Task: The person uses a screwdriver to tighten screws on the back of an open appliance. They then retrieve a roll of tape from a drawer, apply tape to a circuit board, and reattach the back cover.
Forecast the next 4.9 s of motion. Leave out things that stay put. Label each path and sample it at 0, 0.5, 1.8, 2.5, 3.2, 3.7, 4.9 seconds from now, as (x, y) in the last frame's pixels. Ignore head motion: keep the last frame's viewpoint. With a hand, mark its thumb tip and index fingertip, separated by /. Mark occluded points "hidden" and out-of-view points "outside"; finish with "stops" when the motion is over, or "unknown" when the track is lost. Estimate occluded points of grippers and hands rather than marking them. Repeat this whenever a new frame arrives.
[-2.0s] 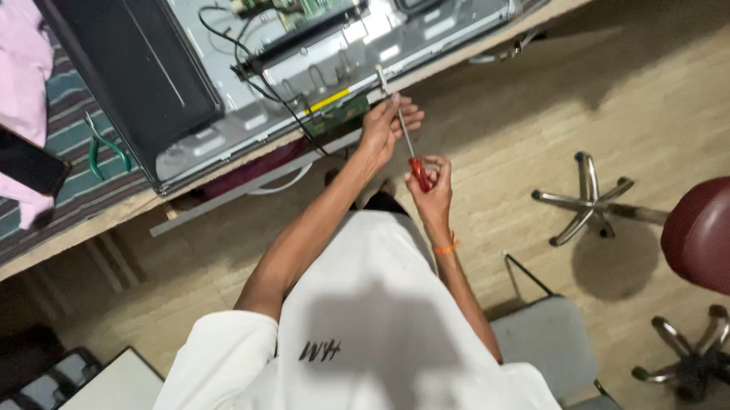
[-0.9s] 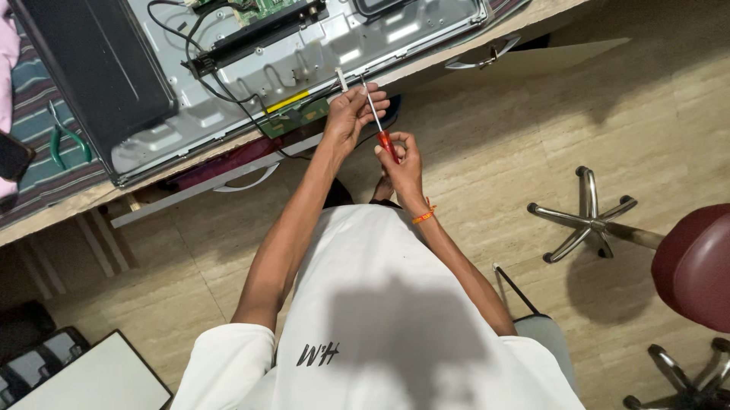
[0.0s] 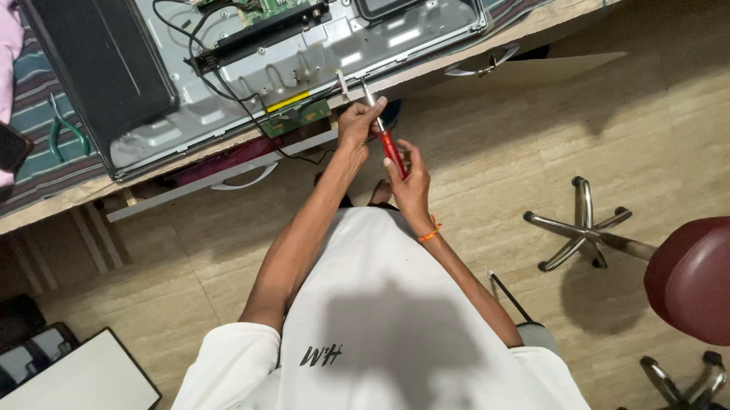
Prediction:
red-handled screwdriver: (383, 131) (385, 134) (387, 139) (387, 139) (386, 140) (393, 149) (393, 152)
left hand: (383, 102)/(372, 114) (378, 108)/(386, 111) (374, 111)/(383, 119) (373, 115)/(381, 117) (359, 116)/(352, 111) (352, 86)/(352, 54) (341, 86)/(348, 56)
right hand: (397, 150)/(395, 146) (387, 155)/(398, 146) (399, 159)/(383, 159) (412, 153)/(393, 156) (393, 152)/(389, 150) (390, 160)/(395, 157) (405, 155)/(396, 160)

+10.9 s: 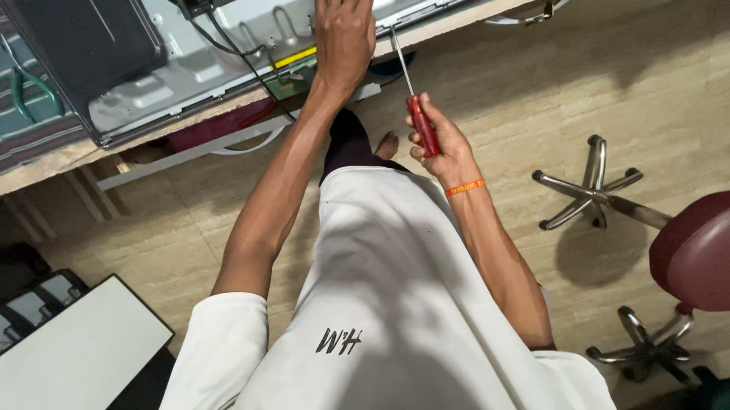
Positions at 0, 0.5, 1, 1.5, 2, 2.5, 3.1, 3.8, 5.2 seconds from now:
red-handled screwdriver: (413, 96) (410, 93) (417, 90) (411, 91) (411, 87) (409, 91) (402, 95) (403, 92) (391, 96)
right hand: (429, 94)/(417, 108) (428, 93)/(415, 105) (431, 88)/(412, 108) (424, 89)/(408, 105) (424, 89)/(406, 102) (428, 90)/(411, 102) (408, 100)/(403, 101) (415, 94)/(400, 105) (402, 101)/(382, 99)

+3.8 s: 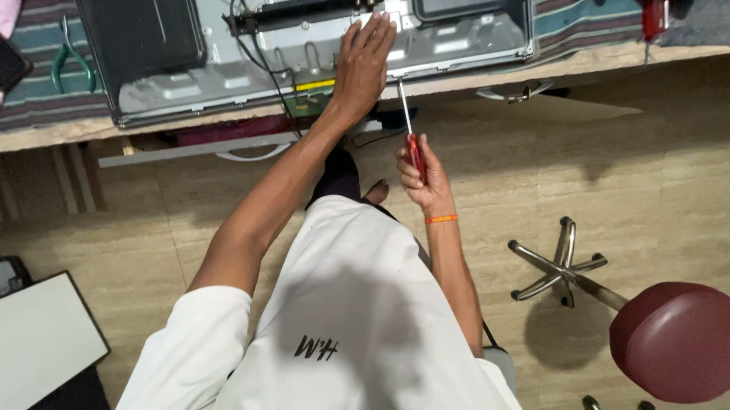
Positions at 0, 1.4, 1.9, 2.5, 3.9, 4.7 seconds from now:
red-handled screwdriver: (411, 134) (397, 135) (540, 66) stops
left hand: (376, 59)/(392, 23) (368, 57)/(381, 23) (366, 64)/(366, 35) (624, 139)/(628, 132) outside outside
right hand: (420, 138)/(406, 145) (409, 142)/(392, 137) (529, 74)/(551, 50) (580, 149)/(591, 138) outside outside

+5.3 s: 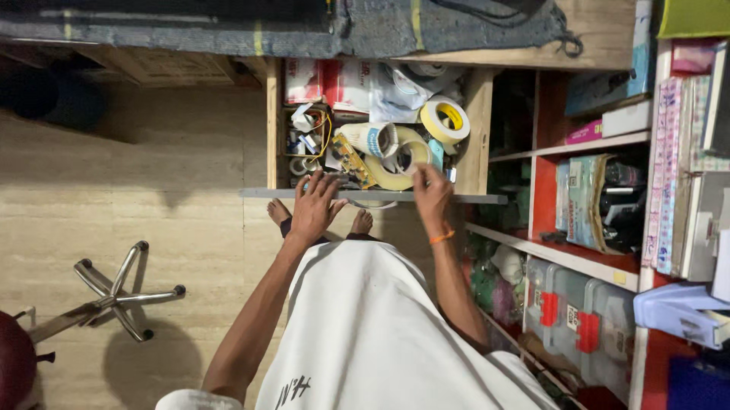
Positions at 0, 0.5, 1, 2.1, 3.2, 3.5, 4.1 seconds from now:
wooden drawer with grey front: (376, 142) (382, 138) (419, 173) hidden hidden hidden hidden
yellow and white tape roll: (445, 120) (452, 111) (342, 195) outside outside outside outside
left hand: (346, 199)/(337, 178) (348, 204)/(334, 177) (361, 203)/(362, 176) (106, 361)/(79, 339) outside outside outside
right hand: (416, 171)/(417, 165) (429, 131)/(447, 111) (350, 229)/(361, 200) (45, 371)/(16, 372) outside outside outside

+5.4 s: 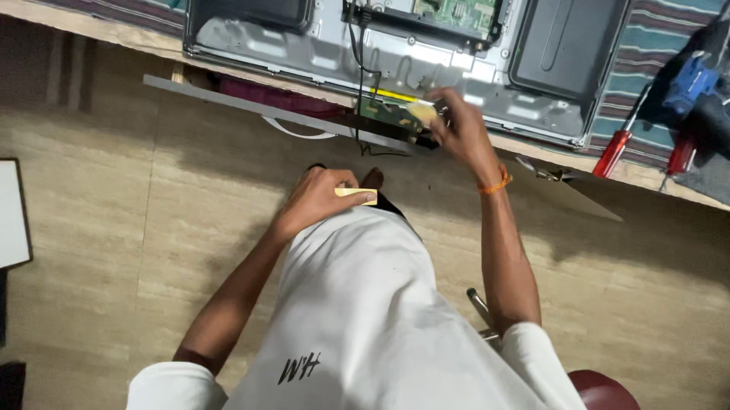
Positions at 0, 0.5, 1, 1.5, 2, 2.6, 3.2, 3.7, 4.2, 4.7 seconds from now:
yellow and white tape roll: (346, 194) (346, 124) (338, 110) (338, 111) (337, 110) (338, 111) (339, 112) (341, 113) (344, 123) (350, 153)
strip of yellow tape: (423, 112) (411, 56) (404, 69) (399, 70) (412, 72) (411, 75) (412, 73) (411, 66) (402, 65) (399, 65)
left hand: (369, 196)/(353, 189) (395, 119)/(378, 56) (393, 105)/(377, 74) (388, 106)/(373, 75) (388, 110)/(374, 74) (388, 111)/(373, 74) (388, 111)/(372, 71) (389, 112)/(371, 70) (390, 119)/(376, 62) (382, 142)/(356, 96)
right hand: (432, 116)/(435, 90) (415, 59)/(420, 51) (412, 64)/(414, 59) (405, 65)/(410, 63) (419, 83)/(441, 64) (435, 78)/(439, 85) (442, 76)/(452, 84) (435, 71)/(428, 64) (405, 69)/(402, 55) (401, 64)/(403, 57)

